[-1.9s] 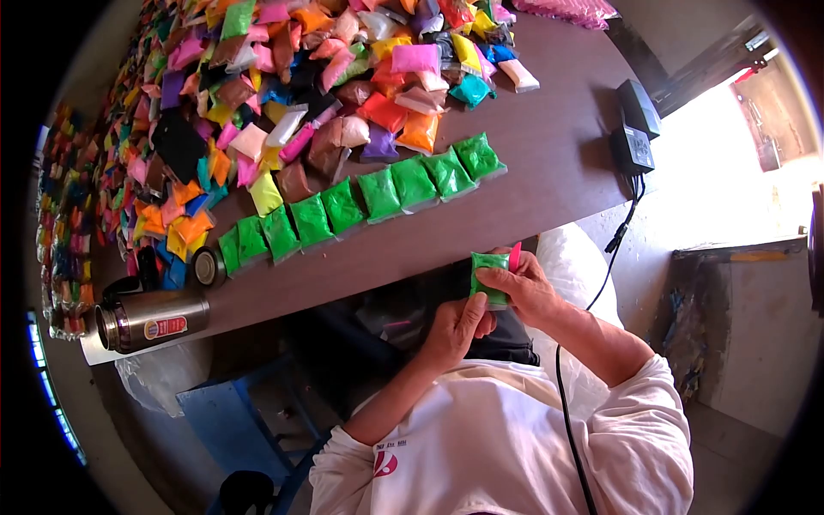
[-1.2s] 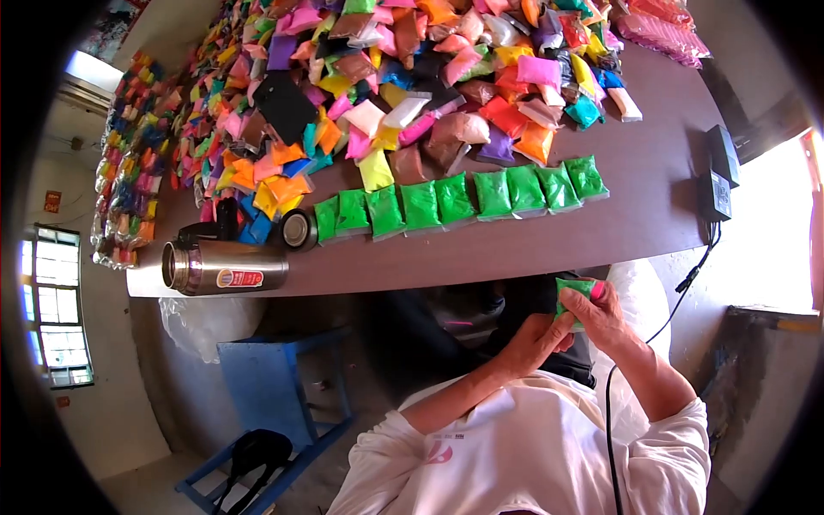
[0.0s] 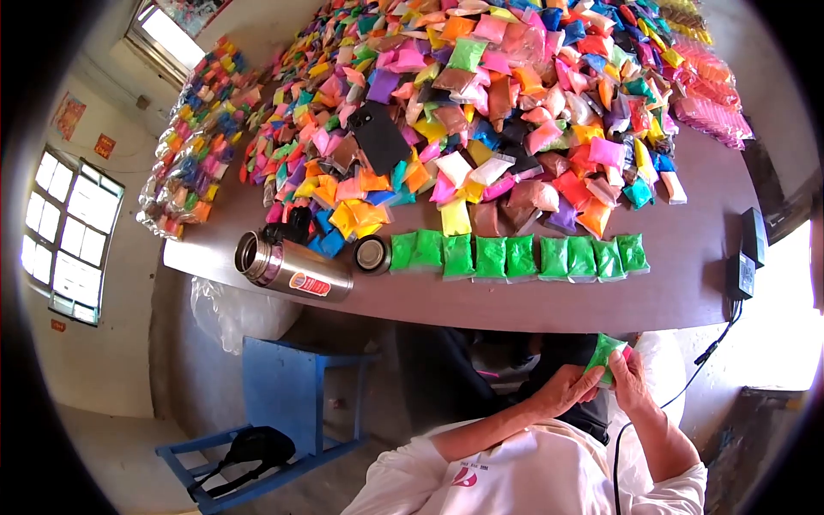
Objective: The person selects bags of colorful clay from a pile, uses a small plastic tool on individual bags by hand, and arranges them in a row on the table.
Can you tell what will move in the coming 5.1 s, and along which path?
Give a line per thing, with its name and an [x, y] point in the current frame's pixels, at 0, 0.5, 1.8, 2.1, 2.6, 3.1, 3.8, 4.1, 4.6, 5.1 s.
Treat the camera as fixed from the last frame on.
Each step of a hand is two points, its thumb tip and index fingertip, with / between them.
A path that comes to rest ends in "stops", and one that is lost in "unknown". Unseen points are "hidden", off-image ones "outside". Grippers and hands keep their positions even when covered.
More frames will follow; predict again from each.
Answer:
green clay bag: [605, 357] [604, 363] [656, 253] stops
small pink plastic tool: [626, 350] [625, 357] [672, 242] [641, 243] [582, 246] [518, 248] [439, 258] [432, 252] [403, 199] [378, 152]
left hand: [600, 371]/[586, 399] [599, 377]/[586, 404] [516, 345]/[518, 363] [518, 344]/[520, 361] [515, 343]/[519, 362] [513, 342]/[519, 360] [512, 340]/[517, 360] [512, 340]/[516, 360] [507, 339]/[512, 358] [503, 335]/[509, 353]
right hand: [614, 353]/[603, 368] [607, 357]/[602, 365] [657, 241]/[668, 241] [640, 251]/[652, 249] [590, 251]/[597, 252] [523, 256]/[534, 251] [441, 256]/[452, 251] [433, 255]/[440, 249] [403, 185]/[410, 157] [373, 175]/[388, 141]

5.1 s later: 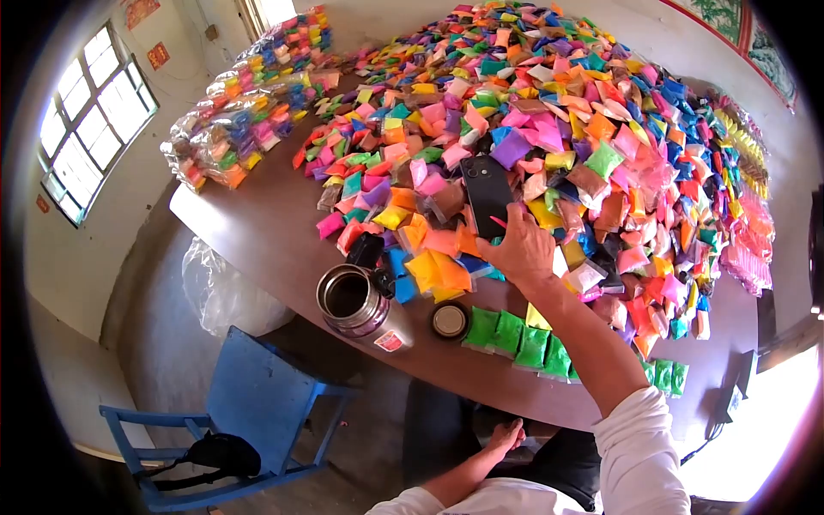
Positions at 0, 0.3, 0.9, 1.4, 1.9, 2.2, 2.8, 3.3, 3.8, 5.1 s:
small pink plastic tool: [498, 221] [486, 216] [455, 229] hidden hidden hidden hidden [664, 254] hidden hidden
black smartphone: [488, 194] [478, 193] [461, 194] stops
left hand: [521, 417]/[522, 435] [522, 416]/[521, 435] [472, 392]/[474, 403] [414, 385]/[412, 385] [439, 390]/[428, 383] [454, 395]/[436, 387] [457, 389]/[442, 376] [446, 389]/[428, 381] [448, 386]/[429, 380] [451, 386]/[437, 378]
right hand: [484, 243]/[512, 215] [467, 233]/[498, 214] [448, 243]/[473, 225] [501, 240]/[511, 228] [617, 234]/[617, 213] [640, 256]/[639, 247] [633, 263]/[638, 242] [664, 260]/[668, 246] [681, 268]/[684, 244] [749, 208]/[745, 207]

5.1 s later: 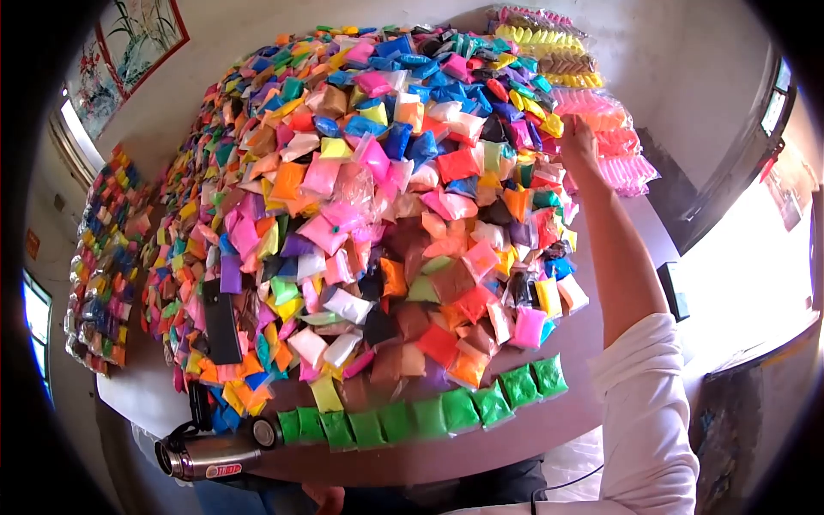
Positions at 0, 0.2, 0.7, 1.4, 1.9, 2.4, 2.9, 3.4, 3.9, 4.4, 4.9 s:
green clay bag: hidden hidden hidden hidden hidden hidden hidden [296, 268] [442, 447] [478, 466] [474, 469]
small pink plastic tool: hidden hidden hidden hidden hidden hidden hidden [359, 257] [497, 444] [529, 466] [521, 475]
left hand: [330, 465]/[318, 461] [330, 463]/[319, 460] [329, 459]/[317, 457] [325, 467]/[311, 464] [318, 471]/[304, 469] [322, 467]/[306, 465] [318, 470]/[304, 467] [321, 469]/[308, 468] [369, 476]/[355, 472] [460, 476]/[476, 481] [474, 482]/[490, 486]
right hand: [564, 118]/[561, 119] [550, 103]/[549, 95] [512, 106]/[517, 102] [464, 163]/[467, 156] [403, 184]/[406, 177] [287, 211]/[284, 201] [283, 217]/[281, 213] [327, 272]/[334, 272] [465, 457]/[468, 443] [501, 474]/[504, 472] [496, 481]/[501, 479]

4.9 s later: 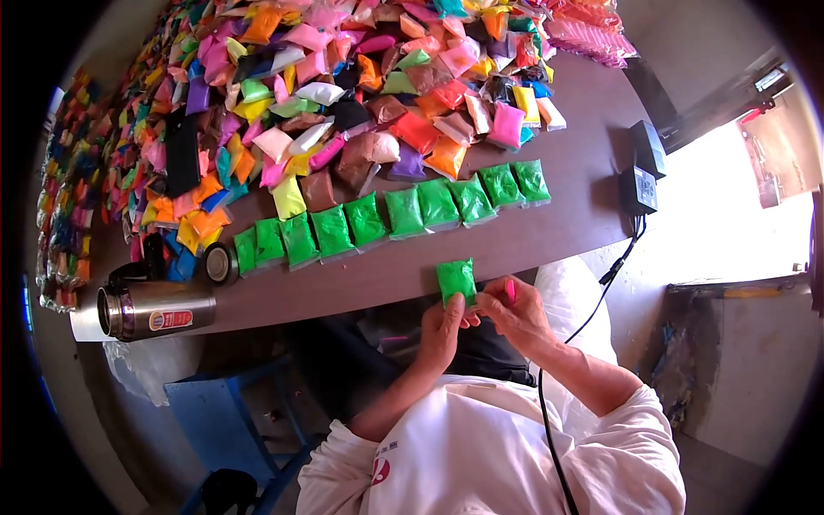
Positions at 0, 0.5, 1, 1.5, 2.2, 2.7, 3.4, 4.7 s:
green clay bag: [456, 282] [480, 299] [490, 315] [521, 377] [517, 358] [525, 352] [493, 334] [484, 316]
small pink plastic tool: [510, 290] [509, 282] [521, 297] [541, 350] [550, 353] [556, 328] [513, 317] [507, 293]
left hand: [457, 298]/[474, 311] [479, 319]/[489, 343] [488, 340]/[495, 362] [503, 381]/[516, 401] [497, 367]/[514, 376] [502, 355]/[517, 377] [481, 342]/[495, 359] [472, 324]/[477, 358]
right hand: [482, 296]/[488, 297] [480, 297]/[477, 296] [499, 307]/[489, 313] [536, 378]/[511, 368] [522, 370]/[513, 367] [554, 338]/[506, 330] [491, 331]/[493, 336] [500, 307]/[476, 309]

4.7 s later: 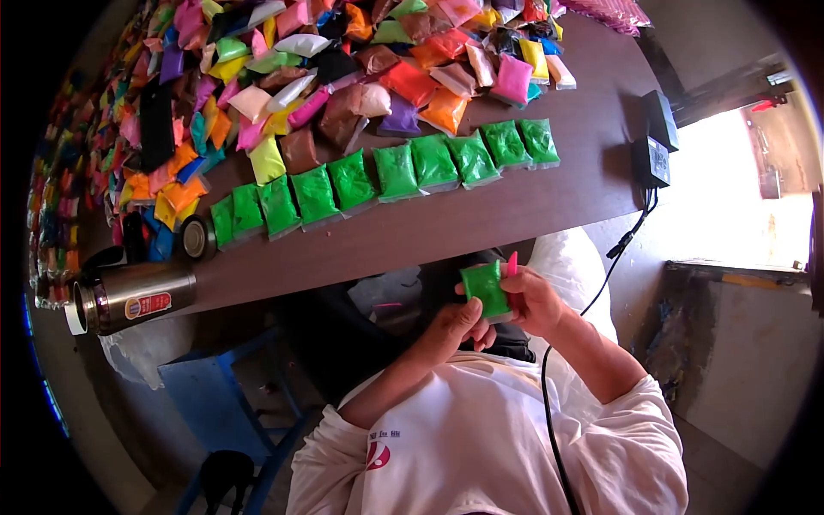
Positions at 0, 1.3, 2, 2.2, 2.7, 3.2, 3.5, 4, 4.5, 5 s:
green clay bag: [485, 290] [495, 299] [494, 294] [501, 292] [500, 278] [493, 241] [501, 235] stops
small pink plastic tool: [511, 265] [525, 276] [528, 278] [529, 281] [529, 272] [548, 225] [519, 235] [516, 227] [513, 227] [503, 227]
left hand: [472, 299]/[476, 336] [486, 316]/[485, 347] [477, 305]/[490, 339] [462, 299]/[488, 333] [480, 297]/[495, 325] [481, 251]/[493, 294] [489, 247]/[504, 285] [494, 243]/[504, 285] [492, 241]/[495, 287] [496, 247]/[491, 293]
right hand: [504, 280]/[476, 281] [514, 289]/[493, 291] [509, 304]/[485, 285] [492, 304]/[490, 293] [508, 266]/[499, 276] [546, 232]/[544, 229] [537, 235]/[540, 232] [530, 234]/[536, 236] [529, 229]/[540, 233] [518, 230]/[532, 237]

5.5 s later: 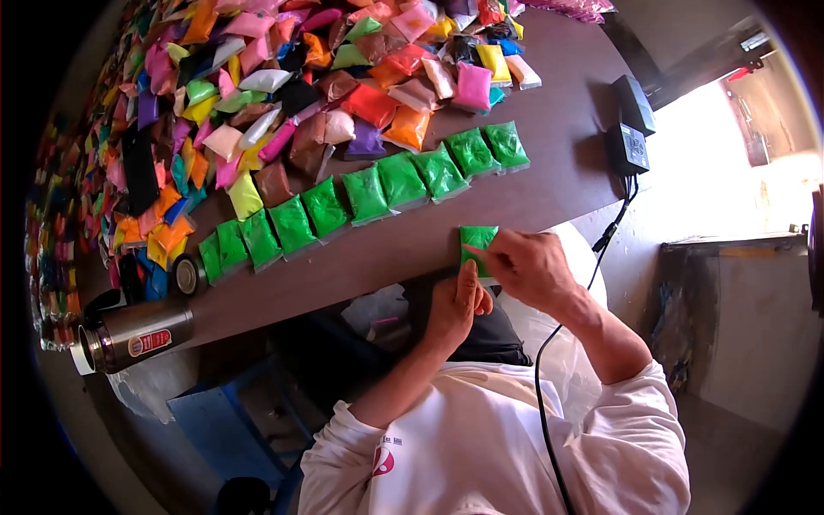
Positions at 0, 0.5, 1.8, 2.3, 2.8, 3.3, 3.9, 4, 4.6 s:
green clay bag: [478, 251] [486, 245] [474, 235] [473, 238] [470, 243] [477, 249] [474, 249] [477, 247] [468, 246]
small pink plastic tool: [475, 251] [486, 235] [498, 209] [476, 225] [466, 246] [481, 251] [493, 235] [489, 244] [496, 225]
left hand: [469, 262]/[470, 307] [485, 267]/[482, 306] [475, 254]/[483, 291] [474, 254]/[478, 296] [475, 261]/[477, 303] stops
right hand: [495, 245]/[508, 250] [481, 246]/[501, 223] [516, 212]/[527, 219] [489, 230]/[507, 235] [480, 243]/[504, 249] [494, 245]/[512, 250] [497, 240]/[518, 249] [494, 246]/[514, 254] [501, 238]/[515, 237]

